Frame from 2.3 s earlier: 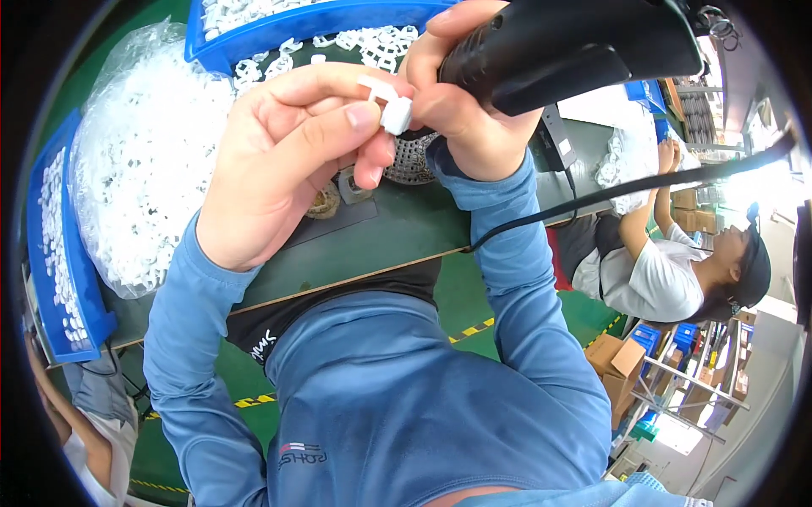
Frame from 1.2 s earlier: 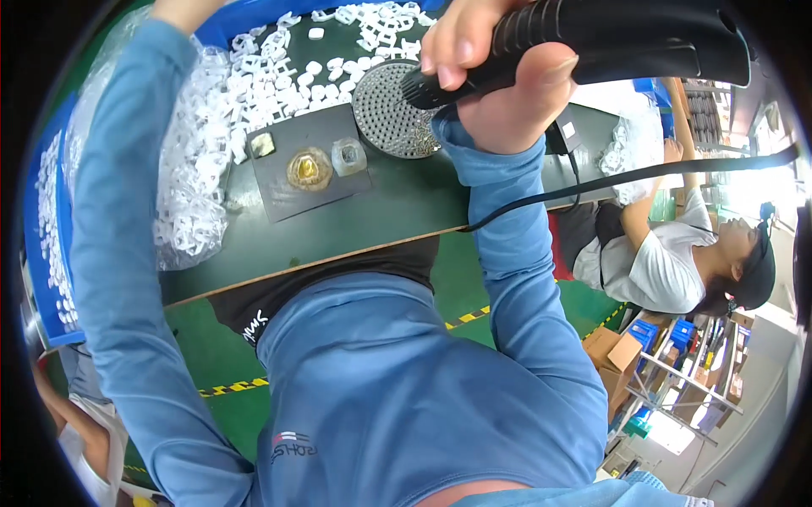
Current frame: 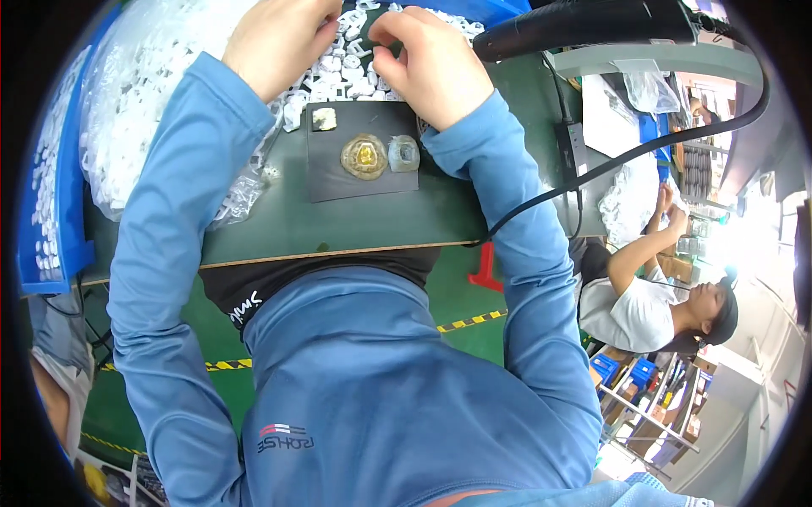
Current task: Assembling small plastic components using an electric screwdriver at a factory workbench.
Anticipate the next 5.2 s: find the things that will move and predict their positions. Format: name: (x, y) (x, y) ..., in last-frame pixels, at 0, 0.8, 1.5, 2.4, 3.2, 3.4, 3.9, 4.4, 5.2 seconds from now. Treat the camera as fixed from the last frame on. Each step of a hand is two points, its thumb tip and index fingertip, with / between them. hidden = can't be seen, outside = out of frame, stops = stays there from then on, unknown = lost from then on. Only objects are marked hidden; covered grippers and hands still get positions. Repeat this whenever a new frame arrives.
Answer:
small white square plastic cap: hidden hidden (422, 39) (415, 137) (406, 153) stops
white plastic clip frame: hidden hidden hidden (357, 55) (388, 70) (395, 87) (425, 98) (425, 87) (417, 155)
left hand: (333, 26)/(324, 22) outside (352, 8)/(382, 33) (380, 6)/(408, 45) (293, 4)/(408, 16) (388, 17)/(434, 46) (419, 85)/(418, 116) (398, 98)/(410, 79) (397, 47)/(401, 71)
right hand: (367, 52)/(377, 33) (372, 9)/outside (405, 47)/(420, 32) (409, 158)/(411, 127) (402, 153)/(414, 121) (386, 135)/(396, 71) (398, 121)/(430, 77) (418, 95)/(419, 73) (411, 174)/(414, 145)

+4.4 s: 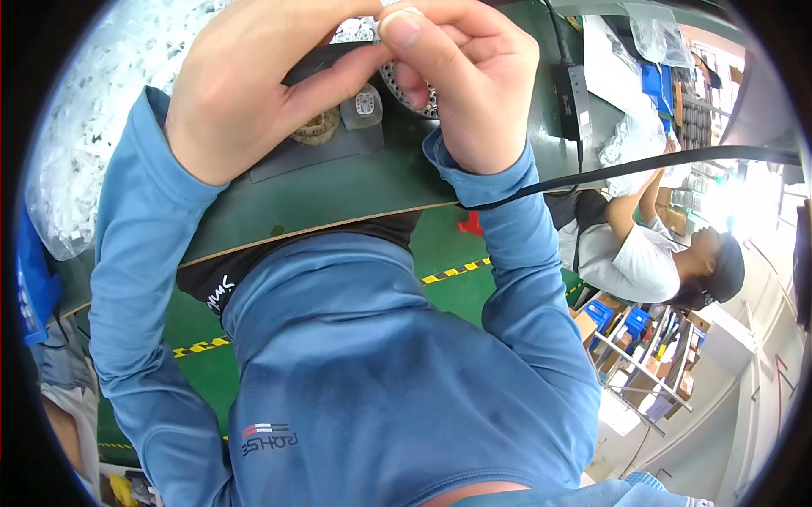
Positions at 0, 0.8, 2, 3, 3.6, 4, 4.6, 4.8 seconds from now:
black electric screwdriver: hidden hidden hidden outside (609, 34) (615, 36) (634, 77) (611, 81)
white plastic clip frame: (384, 18) (382, 105) (414, 77) (375, 101) stops
tiny metal screw: hidden hidden hidden hidden (366, 38) (364, 45) (405, 70) (391, 92)
left hand: (348, 35)/(364, 11) outside/(352, 4) unknown
right hand: (376, 29)/(377, 2) (379, 128)/(379, 93) (405, 98)/(411, 53) unknown

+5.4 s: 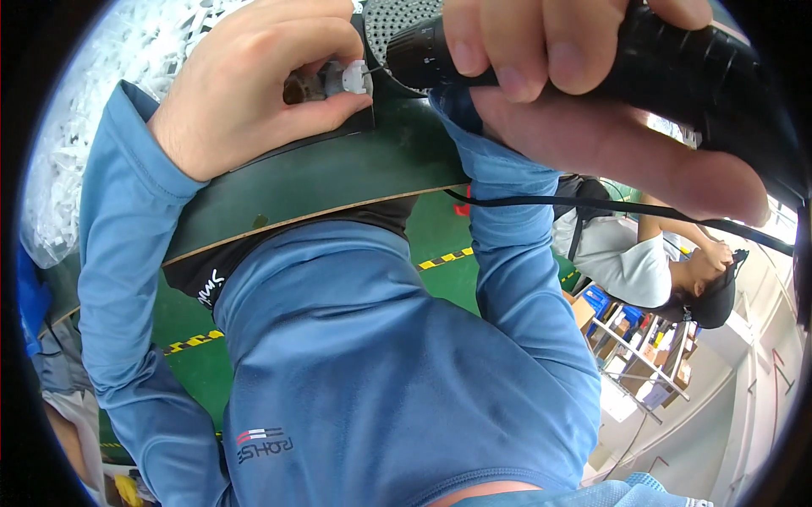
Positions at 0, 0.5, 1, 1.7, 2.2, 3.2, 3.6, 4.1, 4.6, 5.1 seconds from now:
black electric screwdriver: (609, 66) (632, 76) (686, 98) outside outside (613, 21) (600, 1) (666, 79) (722, 101) (745, 84)
small white square plastic cap: (349, 79) (349, 79) (349, 79) (349, 79) (349, 79) (349, 79) (357, 60) (368, 38) (378, 18) hidden
white plastic clip frame: (358, 77) (358, 77) (358, 77) (358, 77) (358, 77) (358, 77) (358, 77) (358, 77) (391, 11) hidden
left hand: (335, 93)/(356, 53) (358, 92)/(355, 59) (360, 105)/(350, 74) (347, 92)/(350, 58) (348, 90)/(346, 57) (365, 89)/(376, 46) (354, 94)/(380, 43) (369, 97)/(349, 70) (390, 26)/outside unknown
right hand: (688, 245)/outside (719, 265)/(704, 26) (668, 267)/(606, 25) unknown

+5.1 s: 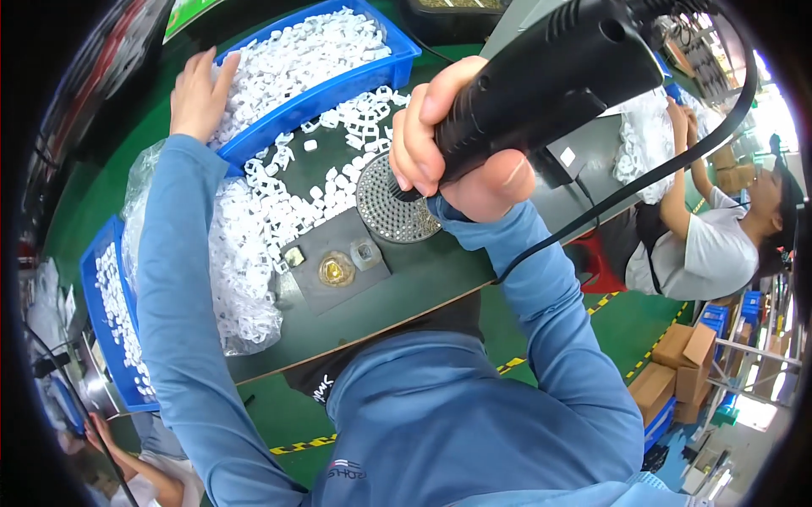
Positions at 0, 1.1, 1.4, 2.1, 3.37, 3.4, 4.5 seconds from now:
black electric screwdriver: (527, 95) (500, 75) (437, 66) (444, 75) (522, 94) (516, 94) (494, 110)
left hand: (235, 61)/(214, 48) (373, 40)/(374, 22) (360, 16)/outside (342, 36)/(331, 13) (356, 331)/(355, 320) (395, 355)/(402, 344) (647, 420)/(618, 396)
right hand: (527, 170)/(414, 102) (397, 199)/(381, 99) (397, 191)/(388, 73) (377, 194)/(360, 108) (502, 157)/(469, 97) (506, 153)/(468, 92) (525, 131)/(476, 82)

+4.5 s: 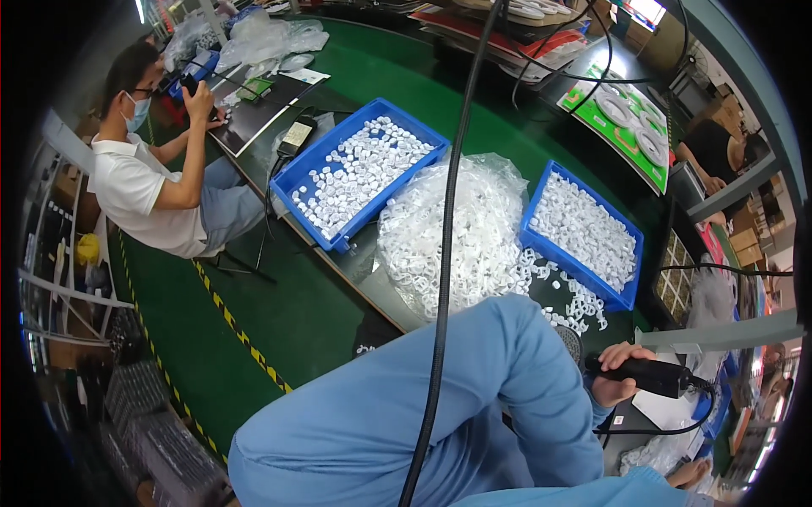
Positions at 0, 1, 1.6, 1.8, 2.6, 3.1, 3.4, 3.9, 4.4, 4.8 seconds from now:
black electric screwdriver: (638, 373) (627, 341) (617, 333) (621, 337) (632, 330) stops
left hand: outside (463, 347)/(442, 344) (455, 335)/(435, 340) (456, 336)/(438, 338) (434, 336)/(414, 338) (427, 311)/(411, 317) (421, 314)/(403, 307) (411, 299)/(394, 297) (404, 315)/(403, 305) (475, 458)/(510, 443)
right hand: (631, 386)/(636, 351) (611, 342)/(640, 315) (602, 331)/(629, 301) (599, 341)/(633, 301) outside outside outside outside outside (555, 429)/(550, 432)

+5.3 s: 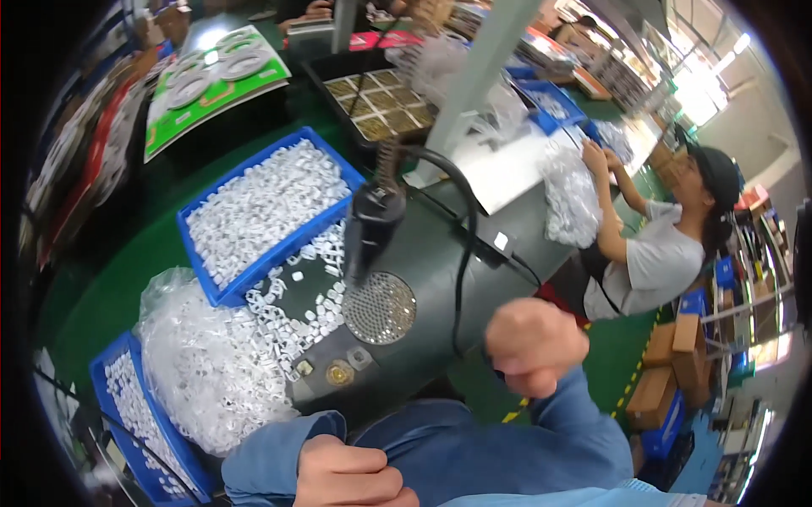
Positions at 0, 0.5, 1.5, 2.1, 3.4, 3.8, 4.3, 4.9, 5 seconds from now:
small white square plastic cap: hidden hidden hidden hidden hidden hidden (324, 298) (361, 348) (364, 350)
left hand: outside/(402, 506) (433, 499)/(423, 492) outside/(435, 505) outside (291, 311)/(282, 319) (294, 310)/(287, 315) (293, 311)/(285, 314) (290, 315)/(283, 313) (288, 318)/(282, 318)
right hand: (534, 393)/(500, 366) (389, 382)/(355, 379) (676, 272)/(677, 271) (531, 412)/(554, 401) (378, 230)/(372, 225) (373, 317)/(362, 313) (327, 295)/(321, 287) (381, 347)/(361, 344) (386, 353)/(365, 349)

